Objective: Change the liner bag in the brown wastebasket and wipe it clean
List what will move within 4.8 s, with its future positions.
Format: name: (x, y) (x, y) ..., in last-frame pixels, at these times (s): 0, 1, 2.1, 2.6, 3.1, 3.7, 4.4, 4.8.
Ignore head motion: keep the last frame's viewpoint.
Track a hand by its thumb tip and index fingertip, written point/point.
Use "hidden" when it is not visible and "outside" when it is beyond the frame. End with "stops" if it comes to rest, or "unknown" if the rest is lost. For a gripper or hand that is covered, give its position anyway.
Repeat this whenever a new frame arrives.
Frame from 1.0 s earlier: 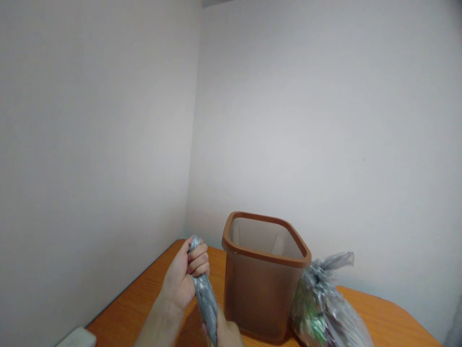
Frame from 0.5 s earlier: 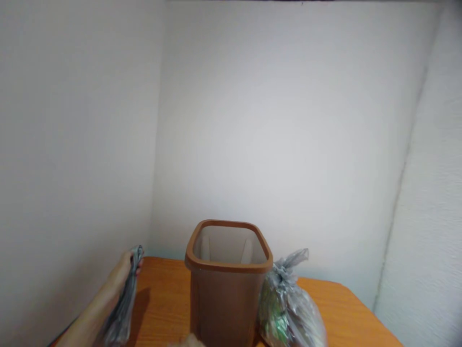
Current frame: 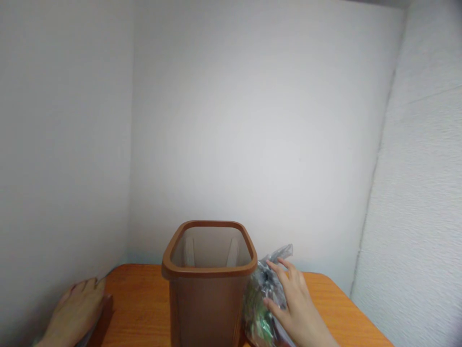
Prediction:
empty gray plastic liner bag: (83, 324) (85, 306) hidden outside outside (17, 339) outside outside
translucent bag filled with trash: (266, 307) (322, 242) (207, 267) (205, 263) (205, 265) (203, 265) (208, 268) (209, 272)
brown plastic wastebasket: (209, 289) (217, 285) (214, 306) stops
right hand: (273, 297)/(269, 267) (321, 211)/(326, 209) (225, 249)/(225, 251) (223, 246)/(225, 252) (229, 255)/(225, 253) (224, 260)/(223, 252) (233, 258)/(232, 223) (231, 249)/(233, 244)

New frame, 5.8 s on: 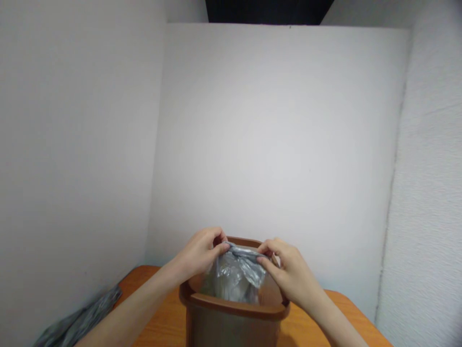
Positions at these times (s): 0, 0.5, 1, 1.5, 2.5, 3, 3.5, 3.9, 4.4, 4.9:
translucent bag filled with trash: (235, 281) (232, 282) (234, 276) (231, 277) (231, 281) (229, 285) (228, 290) (228, 283) (235, 275) (236, 275)
left hand: (230, 246)/(226, 250) (213, 253)/(223, 247) (202, 221)/(204, 234) (180, 211)/(183, 215) (174, 288)/(182, 292) unknown
right hand: (259, 257)/(258, 261) (256, 265)/(259, 271) (284, 255)/(277, 259) (316, 258)/(304, 258) unknown

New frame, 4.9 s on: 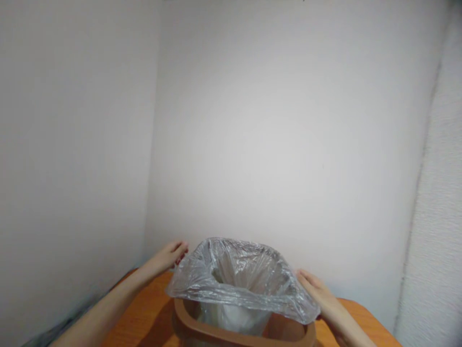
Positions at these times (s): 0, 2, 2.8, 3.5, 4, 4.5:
translucent bag filled with trash: (242, 289) hidden (246, 315) (244, 305) (243, 303) (242, 308)
brown plastic wastebasket: (243, 334) (243, 334) (243, 334) outside outside outside

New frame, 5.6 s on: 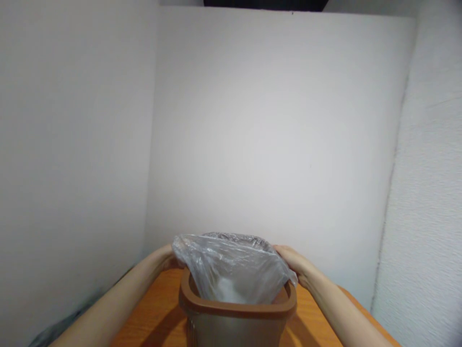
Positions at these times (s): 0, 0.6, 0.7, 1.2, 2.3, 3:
right hand: (264, 247)/(263, 260) (269, 230)/(268, 235) (273, 229)/(272, 235) (287, 261)/(290, 280) (310, 305)/(289, 270) (295, 258)/(282, 250)

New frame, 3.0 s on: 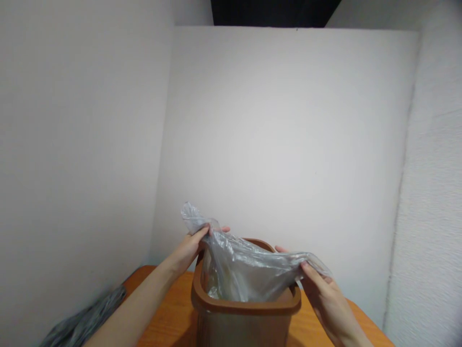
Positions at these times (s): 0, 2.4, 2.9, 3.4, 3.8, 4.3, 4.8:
translucent bag filled with trash: (245, 275) (241, 281) (242, 277) (241, 276) (240, 276) (234, 278) (237, 271)
left hand: (213, 225)/(225, 231) (257, 267)/(258, 261) (251, 272)/(248, 277) (245, 250)/(245, 256) (245, 238)/(248, 257) (243, 240)/(237, 247) (240, 215)/(236, 223)
right hand: (300, 263)/(287, 255) (241, 258)/(233, 250) (252, 239)/(247, 242) (242, 251)/(241, 252) (252, 253)/(244, 262) (245, 256)/(237, 264) (257, 241)/(244, 240)

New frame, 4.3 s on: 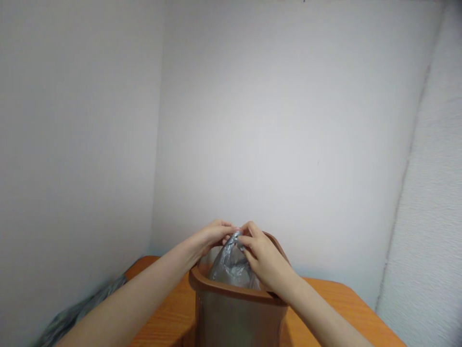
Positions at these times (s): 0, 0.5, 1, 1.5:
left hand: (242, 231)/(236, 237) (239, 205)/(235, 214) (224, 216)/(220, 214) (241, 212)/(239, 219)
right hand: (244, 247)/(235, 255) (256, 232)/(243, 231) (275, 279)/(256, 283) (272, 242)/(264, 250)

